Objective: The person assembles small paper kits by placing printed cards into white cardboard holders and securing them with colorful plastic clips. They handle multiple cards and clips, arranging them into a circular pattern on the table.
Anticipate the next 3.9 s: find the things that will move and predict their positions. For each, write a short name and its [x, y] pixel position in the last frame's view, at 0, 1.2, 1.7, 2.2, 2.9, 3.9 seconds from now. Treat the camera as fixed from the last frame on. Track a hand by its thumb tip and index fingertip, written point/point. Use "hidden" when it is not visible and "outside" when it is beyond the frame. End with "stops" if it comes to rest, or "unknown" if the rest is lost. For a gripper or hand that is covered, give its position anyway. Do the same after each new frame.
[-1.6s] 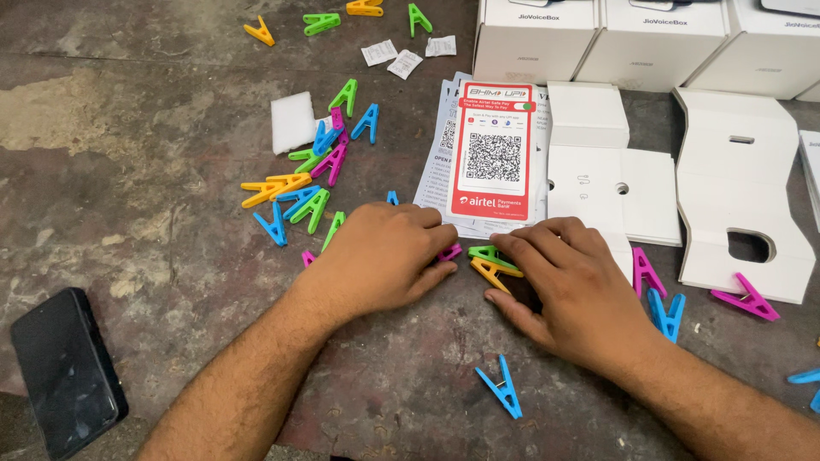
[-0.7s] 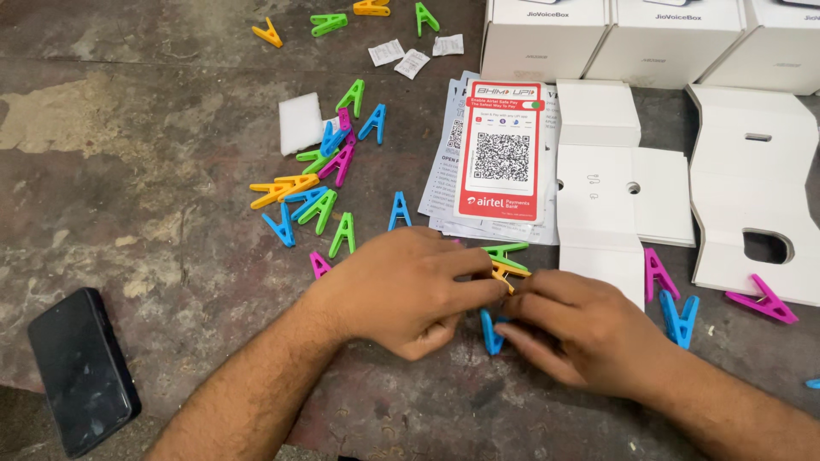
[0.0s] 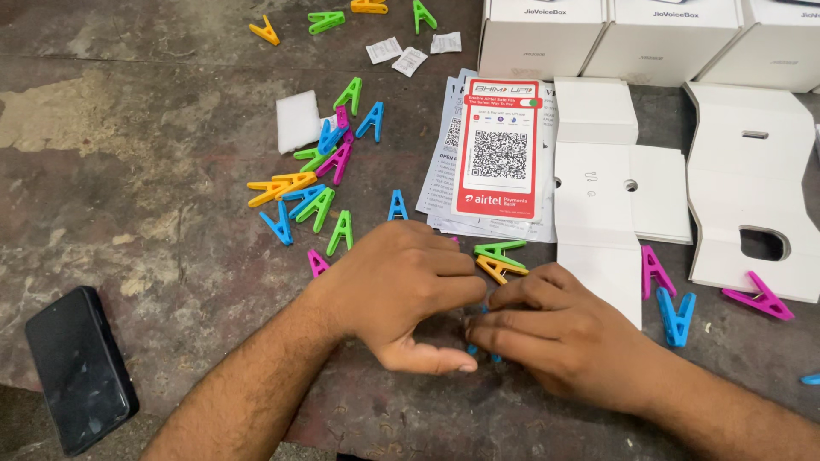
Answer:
blue plastic clip: [483, 341] [479, 319] [470, 309] [485, 298] [496, 296] [497, 298]
green plastic clip: [500, 252] [500, 252] [500, 252] [500, 252] [504, 263] [508, 268]
left hand: [464, 363]/[451, 304] [459, 278]/[442, 257] [457, 277]/[440, 259] [469, 312]/[479, 249] [478, 305]/[496, 248] [477, 307]/[489, 258]
right hand: [503, 350]/[485, 327] [503, 335]/[483, 311] [480, 342]/[493, 325] [492, 319]/[510, 288] [527, 310]/[512, 248] [545, 300]/[523, 247]

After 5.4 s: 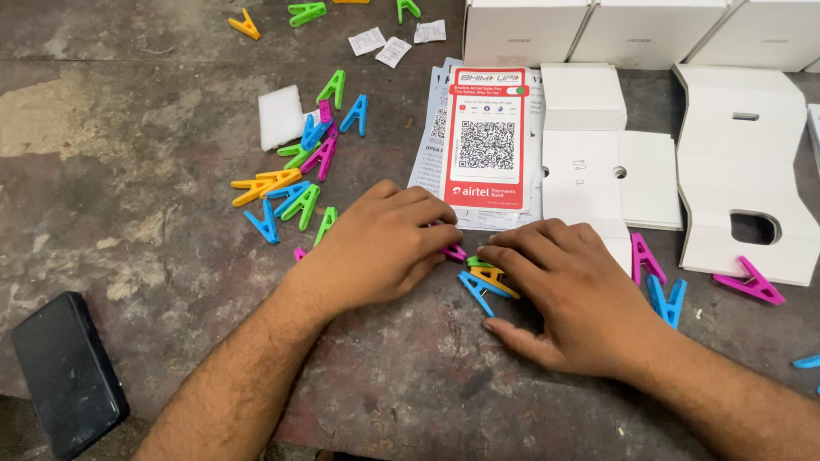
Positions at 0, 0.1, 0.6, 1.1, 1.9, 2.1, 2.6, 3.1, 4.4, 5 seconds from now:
magenta plastic clip: [644, 259] [644, 259] [643, 246] [640, 257] [570, 260] [473, 338] [455, 324] [457, 310] [478, 311] [477, 313]
green plastic clip: [479, 262] [479, 263] [495, 258] [495, 258] [495, 258] [495, 258] [495, 258] [495, 258] [498, 254] [500, 252]
left hand: [437, 261]/[454, 238] [439, 261]/[454, 237] [444, 265]/[454, 234] [438, 261]/[444, 233] [451, 291]/[468, 234] [448, 312]/[459, 255] [436, 313]/[452, 259] [435, 326]/[452, 274] [458, 326]/[479, 275] [454, 317]/[470, 267]
right hand: [494, 328]/[485, 254] [492, 329]/[484, 254] [640, 252]/[658, 226] [656, 258]/[668, 243] [575, 287]/[573, 242] [484, 360]/[492, 335] [498, 364]/[479, 336] [482, 355]/[493, 331] [534, 303]/[528, 268] [533, 294]/[505, 249]

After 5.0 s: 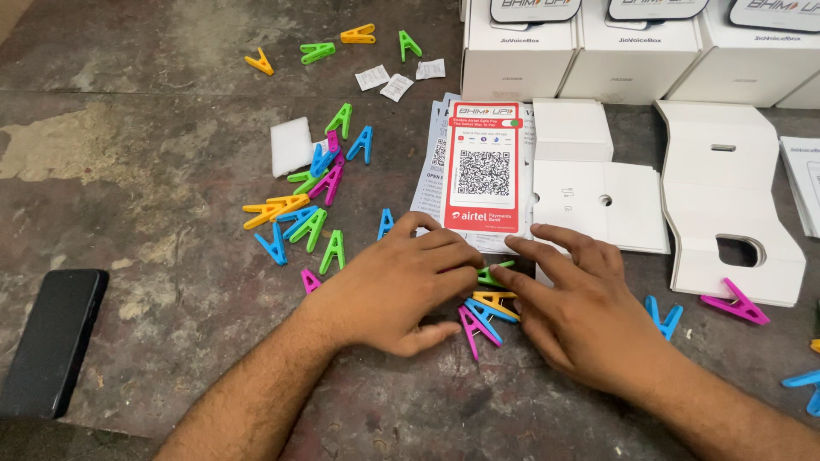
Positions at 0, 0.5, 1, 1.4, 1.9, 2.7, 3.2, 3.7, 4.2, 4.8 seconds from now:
magenta plastic clip: hidden hidden hidden hidden hidden hidden hidden hidden [441, 277] [468, 278]
green plastic clip: [495, 274] [494, 275] [494, 277] [499, 281] [499, 280] [493, 279] [495, 281] [508, 304] [501, 294] [501, 294]
left hand: [451, 336]/[467, 287] [448, 326]/[471, 281] [455, 334]/[470, 288] [453, 332]/[472, 286] [457, 333]/[475, 285] [455, 369]/[495, 295] [462, 368]/[502, 287] [465, 384]/[500, 293] [436, 296]/[434, 272] [452, 284]/[472, 266]
right hand: [527, 314]/[499, 271] [522, 308]/[507, 277] [520, 315]/[508, 285] [529, 327]/[505, 287] [533, 335]/[500, 289] [523, 328]/[505, 277] [524, 310]/[507, 279] [529, 329]/[504, 283] [545, 299]/[524, 262] [543, 302]/[525, 266]

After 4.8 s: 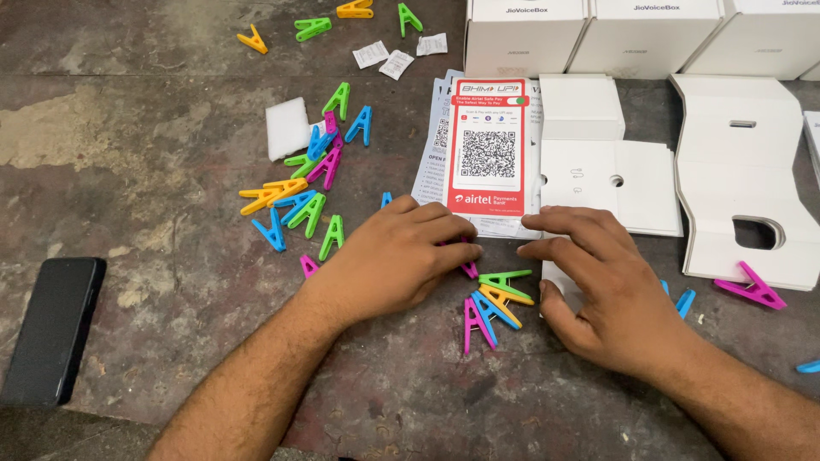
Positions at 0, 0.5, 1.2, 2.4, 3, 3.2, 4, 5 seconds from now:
blue plastic clip: [387, 200] [387, 200] [405, 250] [458, 273] [464, 268] [463, 267] [458, 258] [458, 258]
blue plastic clip: [319, 142] [319, 142] [319, 142] [319, 142] [319, 142] [319, 142] hidden [360, 165]
left hand: [452, 272]/[473, 252] [369, 181]/[353, 179] [395, 265]/[412, 248] [439, 277]/[440, 267] [452, 279]/[475, 252] [451, 280]/[473, 254] [352, 186]/[341, 142] [340, 174]/[336, 160]
right hand: [548, 291]/[529, 252] [550, 291]/[528, 256] [549, 296]/[527, 261] [531, 321]/[505, 271] [509, 341]/[498, 270] [510, 342]/[496, 274] [519, 305]/[516, 256] [517, 306]/[516, 262]

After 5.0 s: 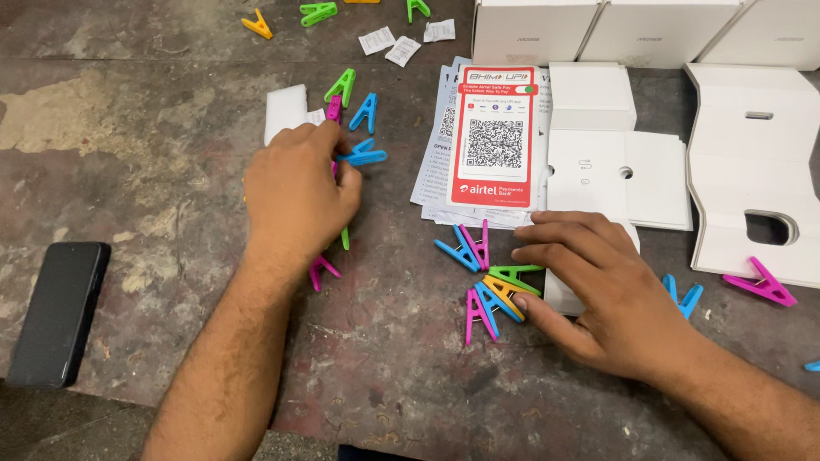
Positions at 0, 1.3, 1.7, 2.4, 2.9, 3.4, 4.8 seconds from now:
blue plastic clip: [363, 155] [397, 246] [421, 273] [446, 273] [463, 272] [449, 267] [452, 268]
left hand: [342, 164]/[339, 149] [393, 263]/[407, 240] [416, 292]/[430, 272] [427, 288]/[432, 268] [442, 285]/[444, 269] [433, 287]/[461, 234] [452, 289]/[457, 242]
right hand: [521, 302]/[521, 257] [521, 304]/[521, 268] [521, 306]/[521, 270] [510, 326]/[505, 269] [503, 347]/[487, 264] [502, 349]/[486, 262] [503, 338]/[492, 262]

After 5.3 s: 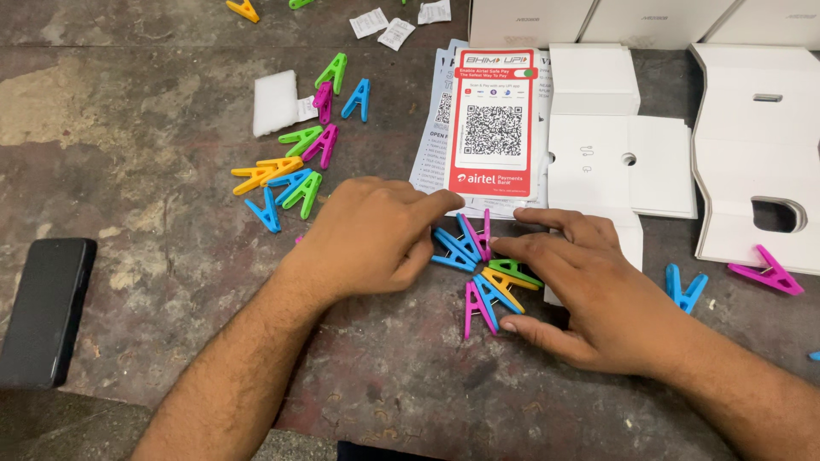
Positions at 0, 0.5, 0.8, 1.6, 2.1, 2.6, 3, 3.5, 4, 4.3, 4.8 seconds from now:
magenta plastic clip: [322, 143] [322, 143] [322, 143] [322, 143] [322, 143] [326, 141] [356, 141] [414, 264] [413, 267] [419, 273] [437, 275]
left hand: [420, 238]/[452, 203] [428, 238]/[455, 207] [440, 249]/[466, 209] [430, 268]/[465, 213] [429, 272]/[459, 211] [335, 150]/[310, 133] [350, 149]/[345, 135] [402, 275]/[412, 237] [393, 284]/[397, 252] [398, 290]/[401, 258] [421, 293]/[429, 253]
right hand: [506, 329]/[496, 252] [506, 330]/[495, 255] [507, 328]/[499, 252] [506, 332]/[496, 255] [507, 322]/[502, 247] [507, 314]/[503, 245] [509, 310]/[503, 247] [507, 314]/[501, 252] [500, 367]/[470, 287] [497, 382]/[462, 286] [519, 338]/[497, 243]

